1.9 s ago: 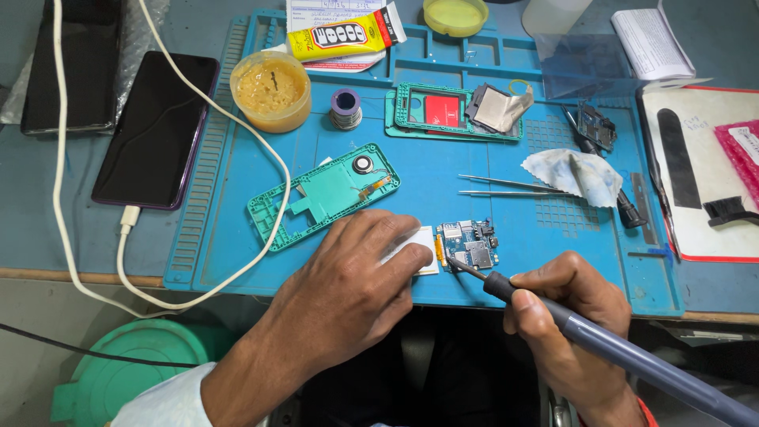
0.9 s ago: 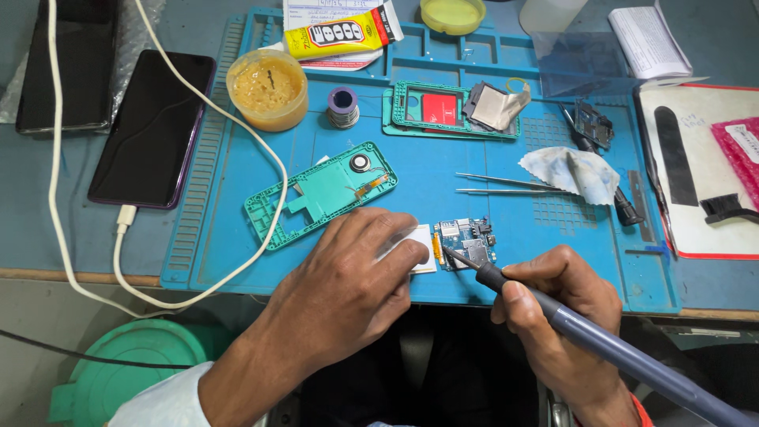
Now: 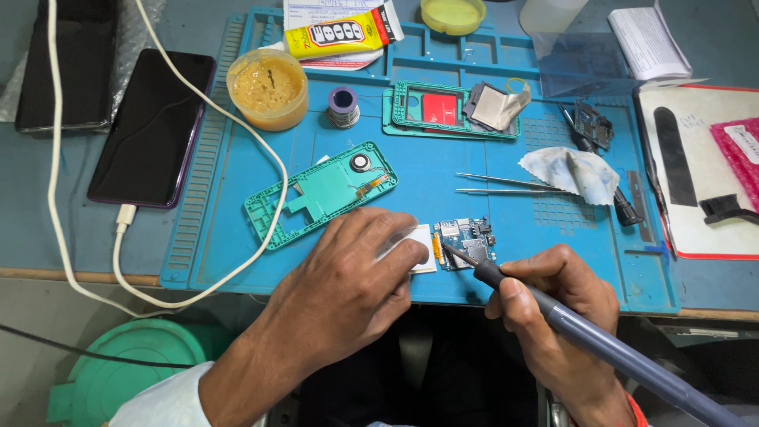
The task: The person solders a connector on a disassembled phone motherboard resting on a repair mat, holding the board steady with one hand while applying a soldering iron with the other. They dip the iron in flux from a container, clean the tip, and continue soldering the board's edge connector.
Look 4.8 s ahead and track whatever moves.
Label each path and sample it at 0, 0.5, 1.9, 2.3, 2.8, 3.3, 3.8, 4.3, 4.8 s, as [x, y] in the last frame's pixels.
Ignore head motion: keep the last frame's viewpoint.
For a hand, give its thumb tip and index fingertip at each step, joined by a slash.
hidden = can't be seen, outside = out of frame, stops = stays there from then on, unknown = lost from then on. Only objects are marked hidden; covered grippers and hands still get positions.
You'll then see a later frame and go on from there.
grey soldering iron: [579, 330] [574, 328] [545, 228] [343, 39] [329, 42] [329, 42] [330, 37] [361, 21] [292, 83]
phone motherboard with attached white display: [441, 246] [441, 245] [419, 247] stops
left hand: [402, 289]/[417, 257] [402, 291]/[416, 258] [276, 214]/[237, 173] [277, 143]/[184, 37] [275, 134]/[188, 37] [275, 133]/[188, 38] [275, 132]/[186, 38] [274, 136]/[186, 45] [275, 134]/[195, 59]
right hand: [505, 284]/[508, 278] [501, 280]/[504, 271] [465, 167]/[415, 139] [252, 45]/[280, 57] [244, 56]/[277, 73] [239, 58]/[275, 71] [244, 55]/[279, 68] [253, 0]/[277, 9] [266, 79]/[269, 61]

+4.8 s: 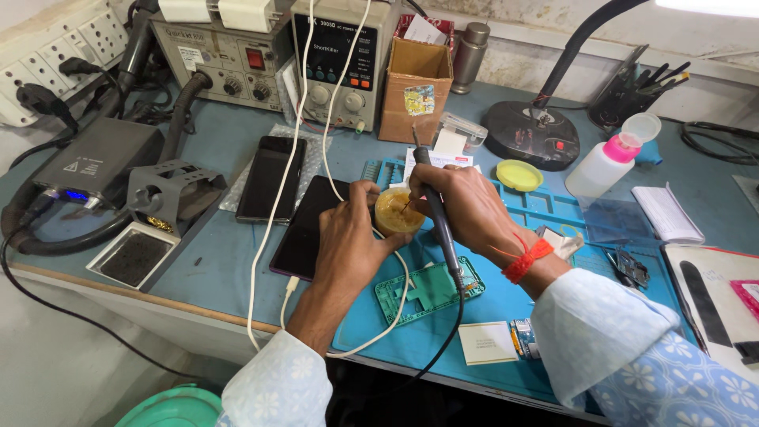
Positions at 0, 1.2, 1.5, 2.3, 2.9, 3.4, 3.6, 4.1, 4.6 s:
grey soldering iron: [436, 211] [488, 211] [638, 335] [591, 380] [599, 390] [596, 398] [580, 390] [590, 397] [588, 400]
left hand: [410, 240]/[374, 189] [406, 241]/[372, 189] [408, 243]/[376, 181] [507, 375]/[516, 319] [505, 378]/[513, 322] [506, 377]/[512, 323] stops
right hand: [418, 206]/[426, 197] [444, 207]/[460, 190] [564, 299]/[597, 285] [545, 353]/[576, 348] [551, 369]/[581, 367] [553, 373]/[579, 371] [546, 371]/[561, 364] [554, 384]/[569, 373] [560, 393]/[565, 376]

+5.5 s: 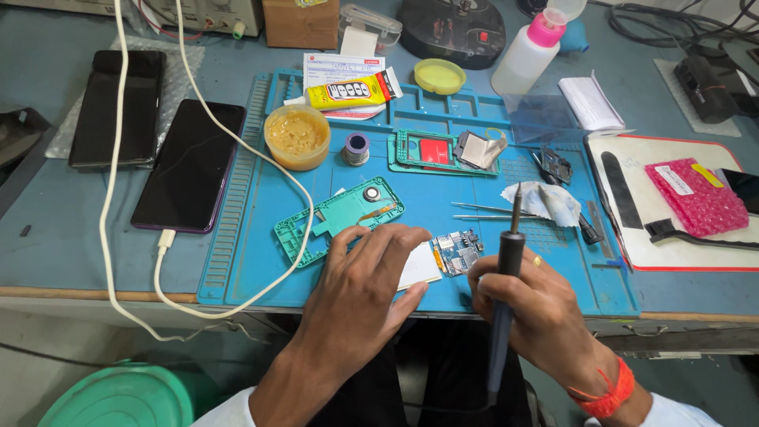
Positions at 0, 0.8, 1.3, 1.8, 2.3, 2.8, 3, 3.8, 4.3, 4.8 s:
grey soldering iron: [503, 305] [506, 307] [513, 306] [496, 284] [492, 280] [492, 280] [501, 296] [500, 298] [508, 304] [503, 306]
right hand: [481, 304]/[483, 287] [481, 307]/[485, 292] [486, 306]/[492, 290] [474, 284]/[477, 270] [475, 285]/[475, 270] [477, 285]/[478, 274] [482, 301]/[482, 285] [484, 304]/[484, 289] [486, 307]/[489, 291] [488, 309]/[489, 294]

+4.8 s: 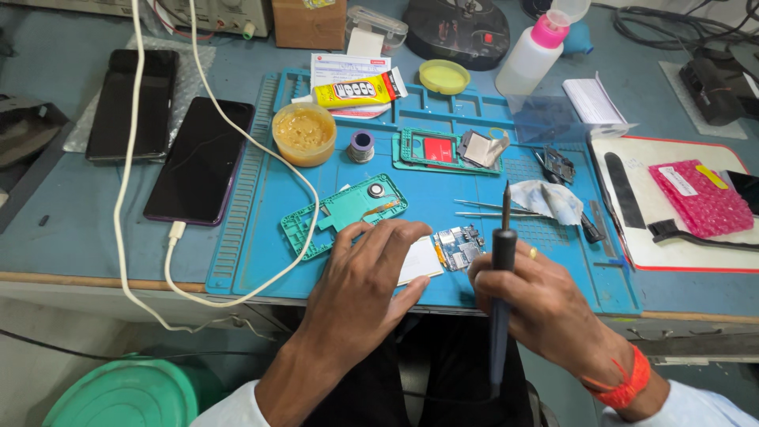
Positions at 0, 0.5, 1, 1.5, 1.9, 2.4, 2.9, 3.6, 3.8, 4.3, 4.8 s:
grey soldering iron: [500, 299] [503, 292] [506, 298] [503, 303] [490, 289] [494, 296] [499, 299] [354, 162] [309, 139] [402, 154] [543, 243]
purple solder wire spool: [361, 147] [361, 147] [361, 147] [361, 147] [361, 147] [361, 147] [361, 147] [361, 147] [361, 147] [361, 147] [385, 166]
left hand: [428, 283]/[424, 231] [429, 282]/[424, 229] [427, 282]/[423, 230] [426, 282]/[423, 230] [427, 281]/[422, 230] [425, 281]/[421, 230] [425, 282]/[420, 230] [372, 308]/[366, 306] [349, 302]/[340, 306] [324, 277]/[315, 267] [376, 161]/[373, 98]
right hand: [486, 302]/[487, 287] [485, 299]/[485, 283] [481, 302]/[486, 284] [486, 307]/[486, 290] [477, 294]/[478, 278] [481, 303]/[481, 287] [480, 304]/[483, 290] [353, 158]/[337, 133] [311, 135]/[289, 113] [388, 127]/[375, 102] [548, 244]/[516, 208]

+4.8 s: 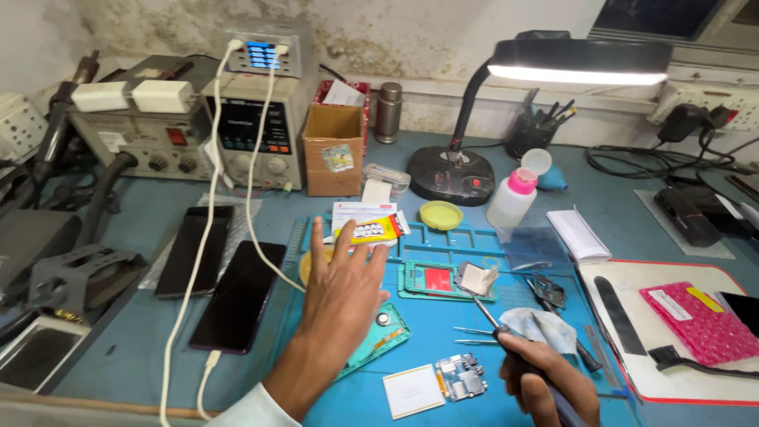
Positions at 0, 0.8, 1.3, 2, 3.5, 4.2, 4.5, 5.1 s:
grey soldering iron: [540, 377] [579, 380] [579, 384] [580, 387] [579, 387] [578, 386] [575, 386] [572, 391]
purple solder wire spool: [393, 297] [435, 333] [438, 340] [438, 338] [436, 337] stops
left hand: [384, 296]/[381, 246] [440, 345]/[439, 315] [443, 356]/[443, 324] [445, 353]/[444, 320] [442, 352]/[444, 321] [439, 352]/[443, 321] [443, 352]/[445, 321] [437, 350]/[439, 319]
right hand: [542, 380]/[513, 339] [558, 358]/[536, 353] [556, 363]/[536, 355] [554, 363]/[536, 356] [553, 363]/[537, 357] [551, 362]/[534, 356] [548, 363]/[534, 354] [544, 374]/[539, 357]

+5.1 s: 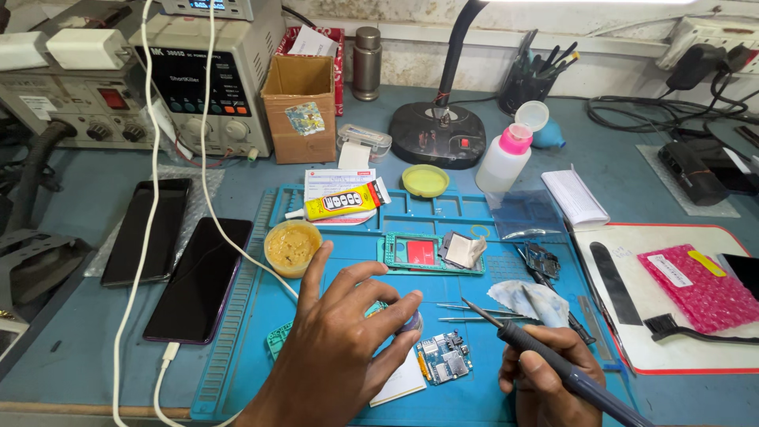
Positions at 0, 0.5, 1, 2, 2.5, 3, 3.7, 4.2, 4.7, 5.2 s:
grey soldering iron: [562, 369] [559, 374] [557, 372] [556, 371] [556, 371] [376, 361] [31, 340] [52, 319] [47, 313] [22, 360]
purple solder wire spool: [410, 321] [410, 322] [411, 321] [410, 321] [409, 323] [104, 373] outside outside outside outside
left hand: [413, 340]/[416, 307] [414, 341]/[414, 305] [415, 340]/[415, 307] [413, 341]/[413, 307] [411, 344]/[412, 312] [120, 396]/[70, 358] outside outside outside outside

